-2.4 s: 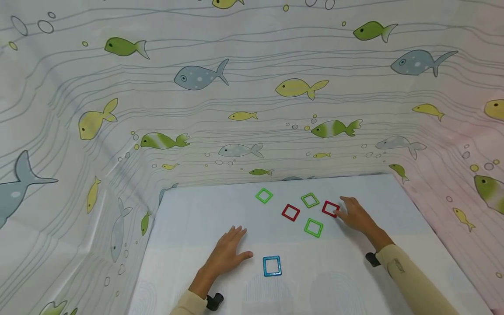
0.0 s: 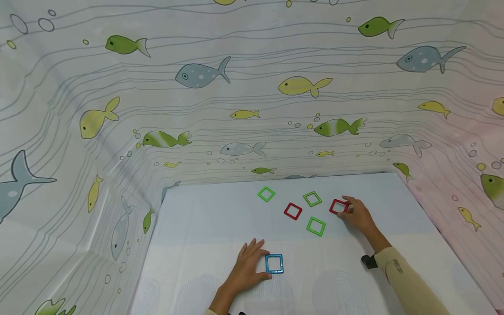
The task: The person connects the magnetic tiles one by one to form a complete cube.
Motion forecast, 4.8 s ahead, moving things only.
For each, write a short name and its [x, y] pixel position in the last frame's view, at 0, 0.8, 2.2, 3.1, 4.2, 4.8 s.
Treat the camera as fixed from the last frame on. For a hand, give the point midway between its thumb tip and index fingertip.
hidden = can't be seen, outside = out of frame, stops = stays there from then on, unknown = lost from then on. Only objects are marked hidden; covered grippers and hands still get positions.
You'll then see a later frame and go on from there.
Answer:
red square magnetic tile: [339, 207] [341, 204] [288, 226] [275, 248] stops
right hand: [338, 206] [342, 207] [291, 232] [277, 252] stops

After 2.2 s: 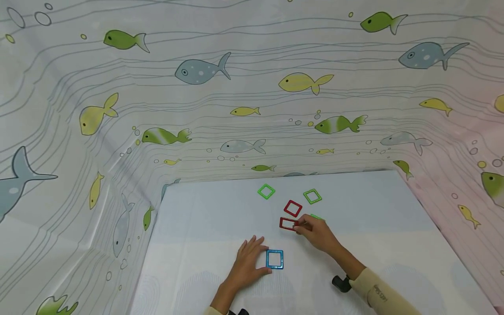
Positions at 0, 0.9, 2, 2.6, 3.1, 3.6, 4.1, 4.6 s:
red square magnetic tile: [288, 224] [275, 245] stops
right hand: [291, 230] [278, 250] stops

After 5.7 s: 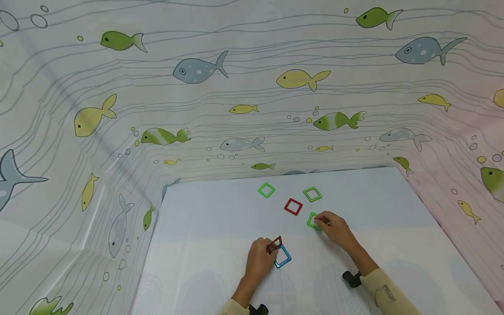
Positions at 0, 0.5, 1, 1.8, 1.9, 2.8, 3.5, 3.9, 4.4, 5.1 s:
green square magnetic tile: [315, 220] [316, 221] [316, 221] [321, 218] [320, 219] [302, 228] [289, 241] [288, 244] [286, 243] [287, 239]
right hand: [311, 222] [316, 220] [316, 224] [320, 223] [319, 225] [302, 237] [290, 250] stops

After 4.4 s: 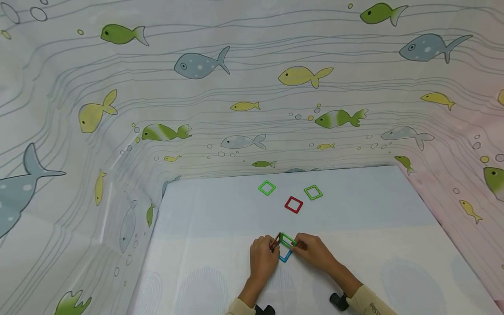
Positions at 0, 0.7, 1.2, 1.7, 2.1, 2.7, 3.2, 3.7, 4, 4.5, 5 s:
red square magnetic tile: [276, 242] [276, 239] [276, 239] [275, 239] [276, 239] [277, 241] [278, 241] [277, 241] [277, 242] [277, 246] [281, 251]
left hand: [273, 247] [273, 245] [272, 245] [273, 245] [273, 245] [273, 245] [276, 245] [266, 235] [275, 236] [273, 242] [273, 249]
right hand: [288, 250] [289, 247] [290, 247] [291, 247] [292, 247] [291, 247] [289, 247] [287, 246] [286, 244] [285, 242] [294, 229]

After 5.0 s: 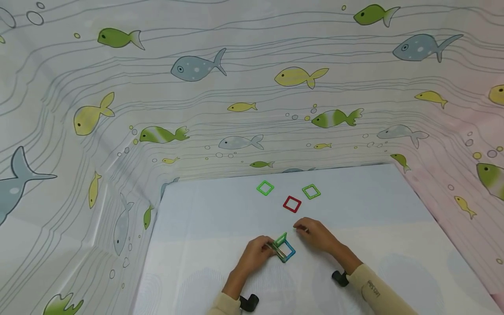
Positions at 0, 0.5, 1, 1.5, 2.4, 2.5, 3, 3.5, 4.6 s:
green square magnetic tile: [311, 192] [311, 192] [311, 192] [315, 190] [304, 207] [300, 211] [287, 230] [286, 235] [285, 238]
right hand: [292, 231] [313, 202] [311, 196] [315, 191] [306, 208] [302, 213] [289, 232] [288, 238] [287, 240]

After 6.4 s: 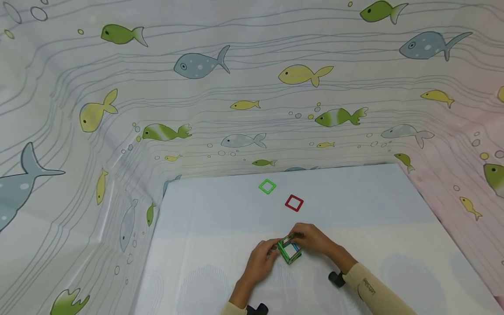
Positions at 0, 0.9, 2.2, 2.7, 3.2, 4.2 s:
red square magnetic tile: [294, 203] [294, 203] [297, 203] [303, 207] [299, 222] [294, 237]
right hand: [286, 242] [285, 238] [297, 205] [305, 209] [300, 226] [298, 241]

